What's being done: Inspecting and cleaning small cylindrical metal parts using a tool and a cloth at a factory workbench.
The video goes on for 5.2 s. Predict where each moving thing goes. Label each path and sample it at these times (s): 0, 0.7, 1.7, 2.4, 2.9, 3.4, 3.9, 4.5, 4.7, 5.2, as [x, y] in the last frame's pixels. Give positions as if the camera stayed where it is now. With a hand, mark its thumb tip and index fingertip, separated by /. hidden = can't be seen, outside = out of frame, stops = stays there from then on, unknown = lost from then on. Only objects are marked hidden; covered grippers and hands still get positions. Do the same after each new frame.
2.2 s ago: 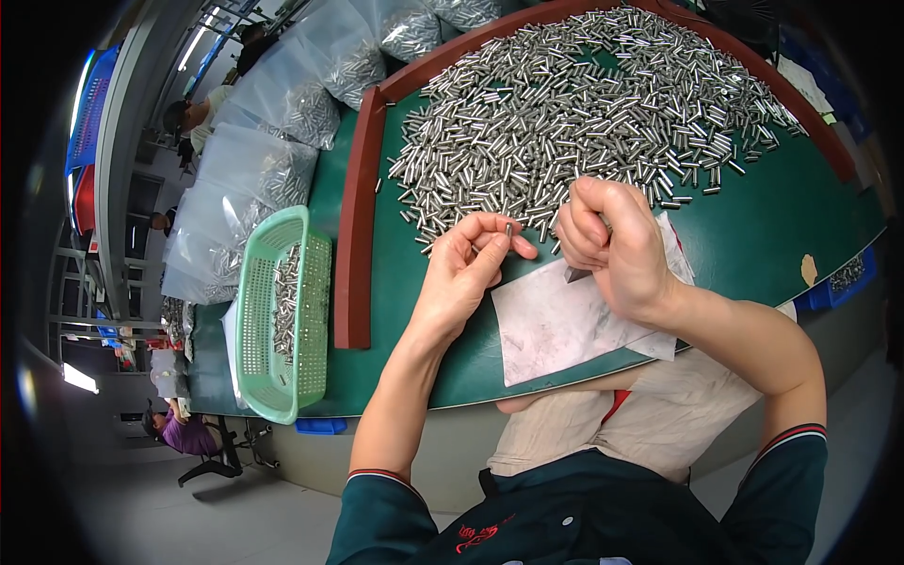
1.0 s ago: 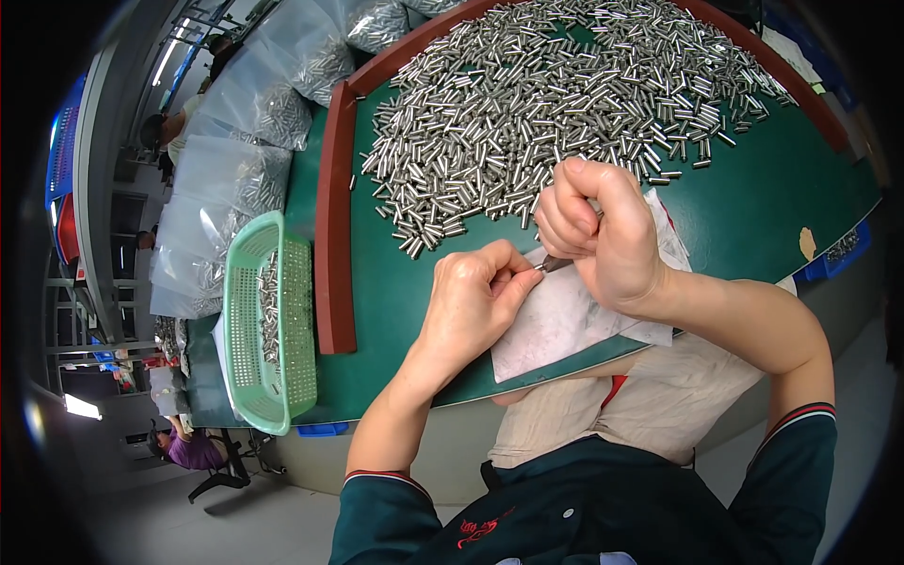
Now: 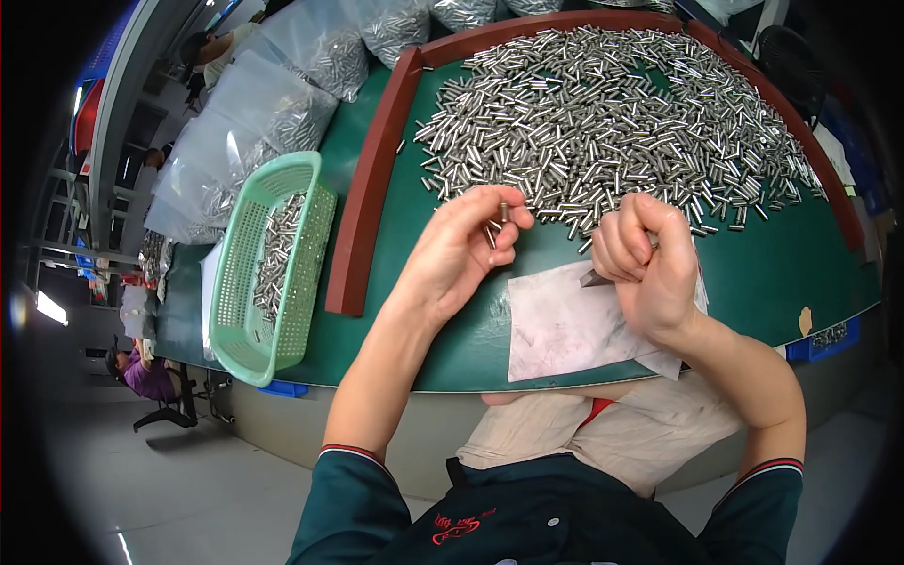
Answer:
dark metal scraper blade: [595, 278] [593, 276] [596, 278] [600, 277] [602, 276] [608, 272] stops
small steel pin: hidden hidden [541, 239] [534, 215] [565, 256] hidden hidden hidden hidden hidden
small steel pin: hidden hidden hidden hidden hidden [554, 250] [544, 233] [549, 227] [544, 224] [522, 217]
handful of steel pins: [490, 234] hidden hidden hidden hidden hidden hidden hidden hidden [507, 248]
left hand: [496, 191]/[515, 199] [516, 225]/[504, 226] [533, 228]/[528, 227] [516, 203]/[522, 208] [554, 248]/[552, 236] [556, 263]/[536, 251] [538, 225]/[545, 230] [544, 234]/[556, 232] [541, 225]/[558, 229] [508, 203]/[533, 216]

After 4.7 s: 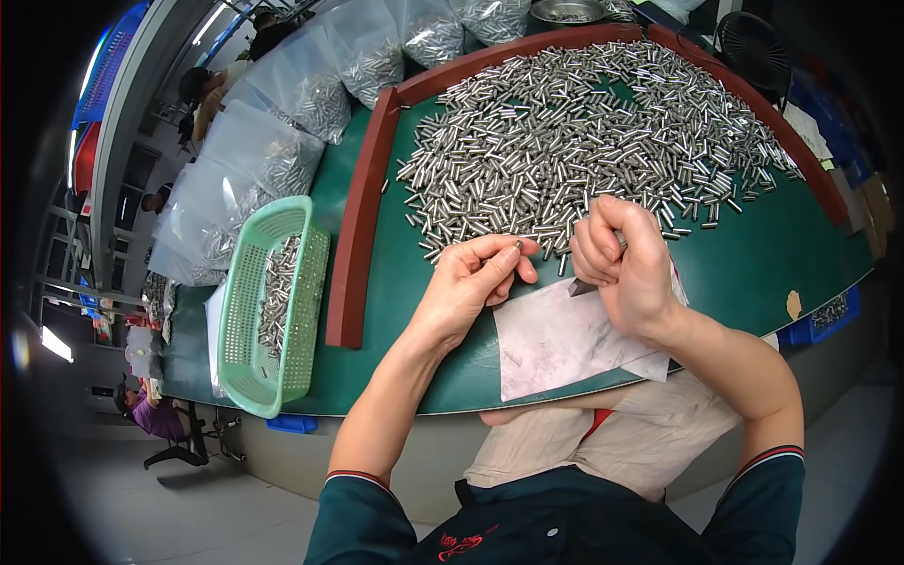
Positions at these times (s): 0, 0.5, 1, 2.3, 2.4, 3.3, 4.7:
small steel pin: [518, 247] [497, 243] hidden hidden hidden hidden hidden
handful of steel pins: hidden [486, 273] hidden [480, 259] [480, 257] hidden [471, 258]
left hand: [515, 249]/[532, 250] [482, 232]/[508, 241] [489, 250]/[477, 248] [513, 251]/[522, 249] [510, 248]/[522, 249] [506, 250]/[497, 240] [472, 220]/[484, 250]

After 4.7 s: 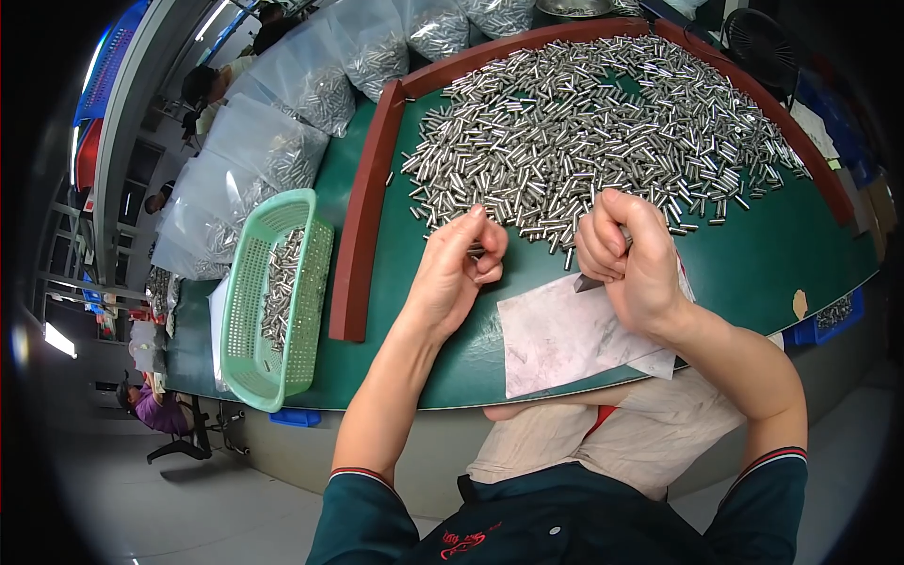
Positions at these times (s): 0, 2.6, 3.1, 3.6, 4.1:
handful of steel pins: [475, 251] hidden hidden [477, 279] hidden
left hand: [476, 214]/[487, 244] [516, 241]/[506, 243] [500, 233]/[513, 225] [497, 227]/[515, 228] [513, 235]/[503, 231]

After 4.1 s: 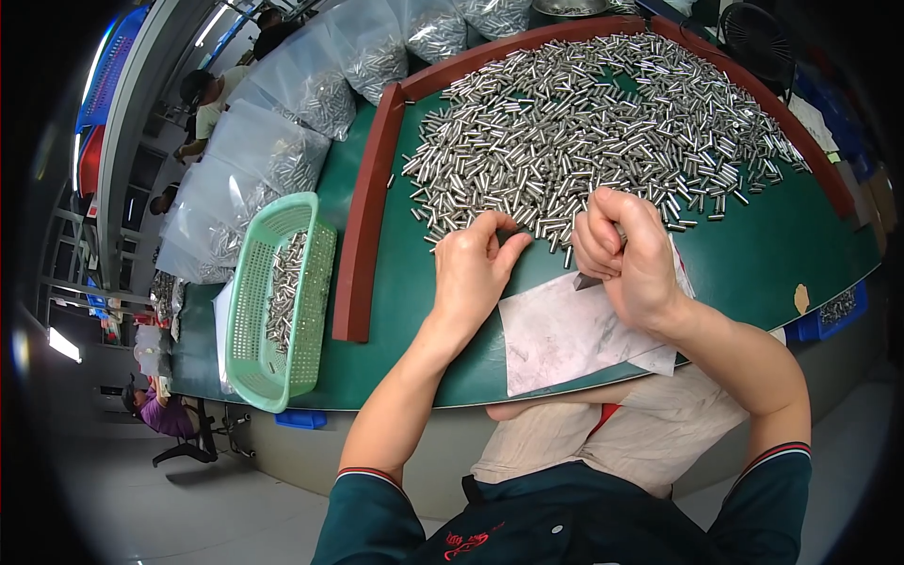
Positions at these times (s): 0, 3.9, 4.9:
small steel pin: hidden [524, 256] [545, 297]
left hand: [514, 235]/[505, 231] [516, 251]/[530, 252] [502, 297]/[480, 277]

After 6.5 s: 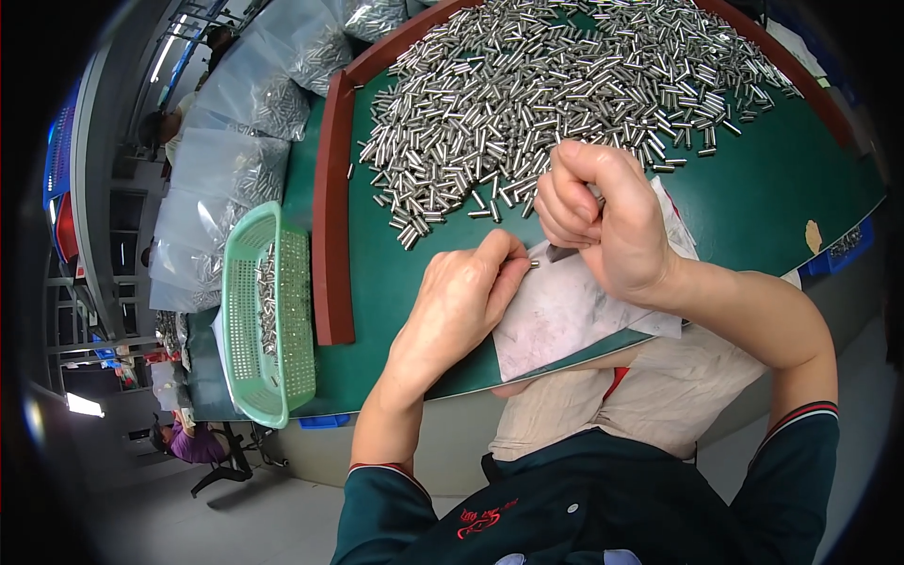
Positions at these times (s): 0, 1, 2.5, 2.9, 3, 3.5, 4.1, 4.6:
small steel pin: [531, 266] [546, 260] [503, 237] [509, 226] [508, 226] hidden hidden hidden
handful of steel pins: hidden hidden hidden [476, 276] [475, 277] [471, 261] [467, 245] [464, 229]
left hand: [523, 267]/[511, 258] [535, 268]/[522, 264] [487, 228]/[501, 232] [497, 227]/[510, 222] [490, 219]/[509, 223] [480, 211]/[472, 208] [478, 219]/[481, 222] [491, 221]/[495, 214]

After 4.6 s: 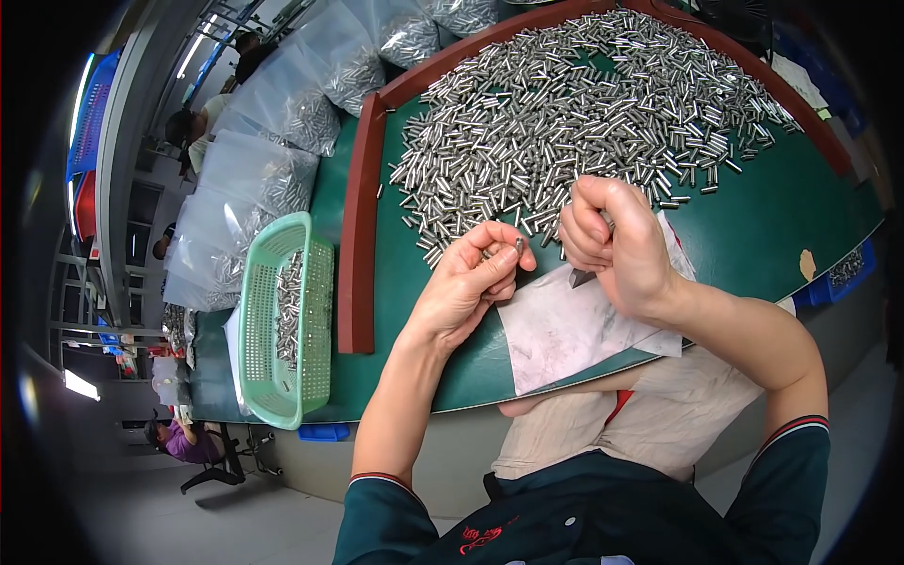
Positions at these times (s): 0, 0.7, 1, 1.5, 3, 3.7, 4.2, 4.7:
dark metal scraper blade: [581, 277] [581, 279] [582, 281] [580, 281] [577, 285] [612, 236] [607, 238] [580, 273]
small steel pin: [518, 246] [562, 293] [561, 290] [559, 291] [532, 253] hidden hidden hidden
handful of steel pins: [487, 256] hidden hidden hidden [482, 299] hidden hidden hidden
left hand: [512, 250]/[516, 244] [554, 300]/[542, 290] [548, 299]/[536, 292] [548, 300]/[536, 293] [507, 247]/[511, 253] [520, 252]/[518, 245] [507, 248]/[494, 240] [502, 237]/[500, 244]
right hand: [581, 181]/[605, 234] [580, 183]/[607, 239] [586, 185]/[611, 242] [585, 186]/[610, 243] [582, 196]/[606, 249] [642, 117]/[655, 172] [633, 132]/[648, 188] [575, 185]/[616, 240]

